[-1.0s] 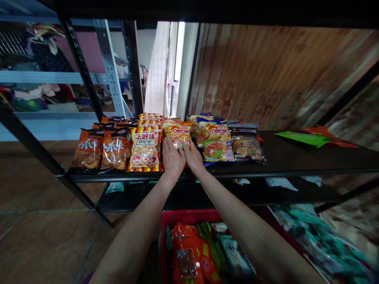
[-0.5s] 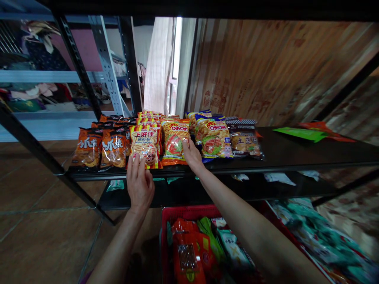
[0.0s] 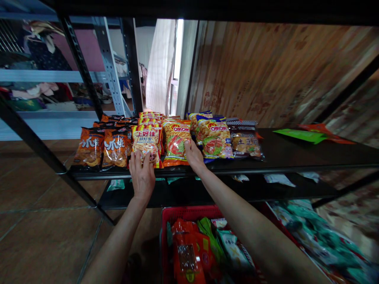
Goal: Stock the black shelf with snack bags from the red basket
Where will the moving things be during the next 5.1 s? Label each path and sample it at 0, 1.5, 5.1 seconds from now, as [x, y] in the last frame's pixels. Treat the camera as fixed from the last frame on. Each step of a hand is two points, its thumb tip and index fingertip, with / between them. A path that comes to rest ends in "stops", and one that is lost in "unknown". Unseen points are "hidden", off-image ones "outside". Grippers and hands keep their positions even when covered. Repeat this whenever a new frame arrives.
left hand: [151, 164]/[149, 153] [188, 176]/[196, 164] [221, 145]/[205, 136]
right hand: [187, 140]/[189, 136] [209, 143]/[211, 131] [224, 135]/[225, 131]

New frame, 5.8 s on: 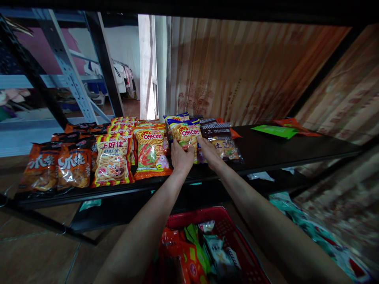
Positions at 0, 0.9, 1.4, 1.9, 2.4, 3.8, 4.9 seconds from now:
left hand: [190, 146]/[178, 138] [187, 148]/[173, 140] [198, 181]/[193, 160] [198, 197]/[198, 174] [199, 198]/[205, 184] [192, 240]/[197, 234] [213, 240]/[217, 235]
right hand: [199, 135]/[194, 138] [195, 136]/[191, 140] [200, 143]/[200, 137] [199, 166]/[196, 155] [211, 171]/[206, 161] [214, 242]/[205, 237] [239, 234]/[228, 232]

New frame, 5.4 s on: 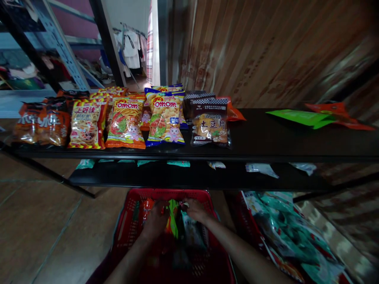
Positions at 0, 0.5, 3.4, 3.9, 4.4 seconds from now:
bunch of orange snack pouches: [156, 217] [159, 224] [154, 220] stops
left hand: [165, 210]/[171, 205] [153, 207]/[158, 203] [168, 233]/[167, 235] unknown
right hand: [185, 208]/[180, 206] [187, 213]/[182, 211] [214, 267]/[209, 260] [217, 277]/[212, 269] unknown

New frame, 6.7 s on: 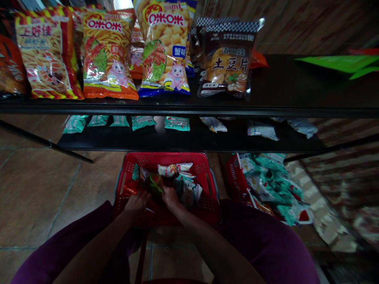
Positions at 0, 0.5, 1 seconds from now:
left hand: [145, 202]/[149, 198] [148, 207]/[155, 190] [147, 201]/[153, 193]
right hand: [162, 192]/[159, 190] [160, 203]/[155, 199] [158, 206]/[153, 199]

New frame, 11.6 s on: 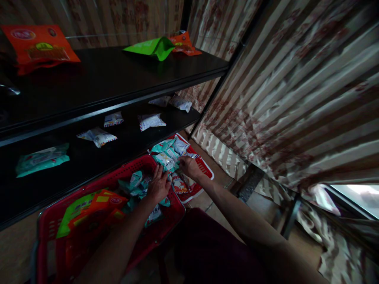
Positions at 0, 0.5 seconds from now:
left hand: [168, 182]/[169, 172] [153, 208]/[158, 201]
right hand: [183, 166]/[179, 164] [194, 176]/[191, 169]

